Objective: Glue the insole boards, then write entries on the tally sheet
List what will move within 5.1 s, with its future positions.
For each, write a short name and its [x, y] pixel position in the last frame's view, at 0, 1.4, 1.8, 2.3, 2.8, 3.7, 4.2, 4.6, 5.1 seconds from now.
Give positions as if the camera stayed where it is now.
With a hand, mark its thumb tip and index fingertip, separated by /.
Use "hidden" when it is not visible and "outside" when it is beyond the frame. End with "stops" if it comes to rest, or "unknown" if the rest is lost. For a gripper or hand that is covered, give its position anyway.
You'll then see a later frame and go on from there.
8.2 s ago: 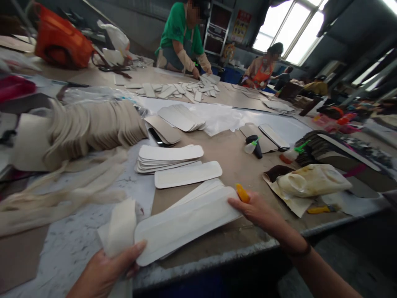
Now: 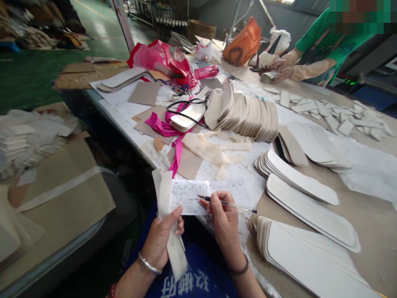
bunch of white backing paper strips: [167, 218] [169, 218] [168, 217] [165, 219] [166, 223] [166, 220] [166, 219] [166, 220] [158, 215]
tally sheet booklet: [206, 198] [207, 198] [207, 198] [205, 199] [206, 199] [206, 199] [206, 199] [206, 199] [198, 194]
black and clear pen: [226, 204] [229, 224] [232, 220] [229, 218] [233, 220] [237, 216] [237, 216] [238, 216] [238, 205]
left hand: [185, 208]/[179, 210] [187, 210]/[182, 208] [183, 211]/[181, 208] [183, 211]/[177, 211] [184, 212]/[180, 213] [185, 212]/[179, 210] [185, 212]/[179, 211] [185, 212]/[179, 214] [176, 202]/[171, 204]
right hand: [214, 194]/[212, 203] [218, 207]/[213, 201] [220, 204]/[216, 196] [218, 203]/[215, 195] [218, 206]/[216, 194] [220, 204]/[217, 209] [219, 203]/[216, 210] [220, 203]/[216, 209] [220, 195]/[216, 198]

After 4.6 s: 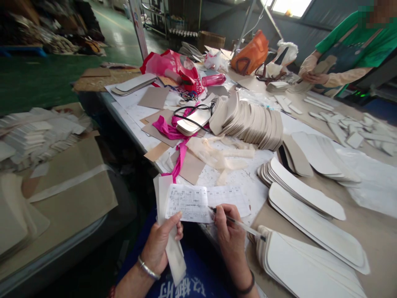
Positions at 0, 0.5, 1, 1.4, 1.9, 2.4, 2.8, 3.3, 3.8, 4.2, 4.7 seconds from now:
bunch of white backing paper strips: [166, 222] [158, 215] [157, 214] [157, 208] stops
tally sheet booklet: [207, 204] [199, 198] stops
black and clear pen: [238, 223] [237, 211] [232, 199] [231, 195] [228, 200] stops
left hand: [185, 214]/[179, 216] [177, 204]/[172, 206] [175, 201]/[171, 207] stops
right hand: [220, 208]/[216, 214] [220, 200]/[216, 203] [213, 189]/[212, 194] [216, 185]/[214, 191] [213, 190]/[210, 197] stops

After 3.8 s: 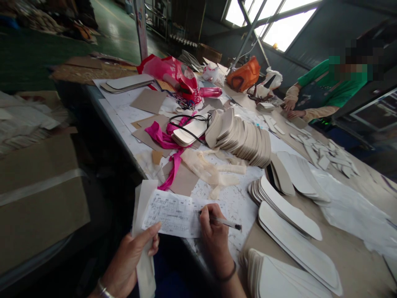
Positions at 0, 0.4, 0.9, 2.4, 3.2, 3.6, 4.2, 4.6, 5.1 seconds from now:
black and clear pen: [220, 219] [220, 220] [222, 220] [226, 220] [230, 224] [225, 229] stops

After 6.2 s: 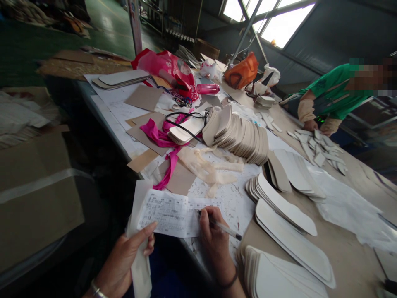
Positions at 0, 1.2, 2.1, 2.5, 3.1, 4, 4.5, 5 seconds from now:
black and clear pen: [220, 225] [222, 227] [220, 222] [219, 221] [216, 220] [212, 219] stops
right hand: [205, 212]/[202, 216] [207, 213]/[203, 218] [206, 210]/[203, 216] [204, 210]/[200, 216] [200, 208]/[196, 212] stops

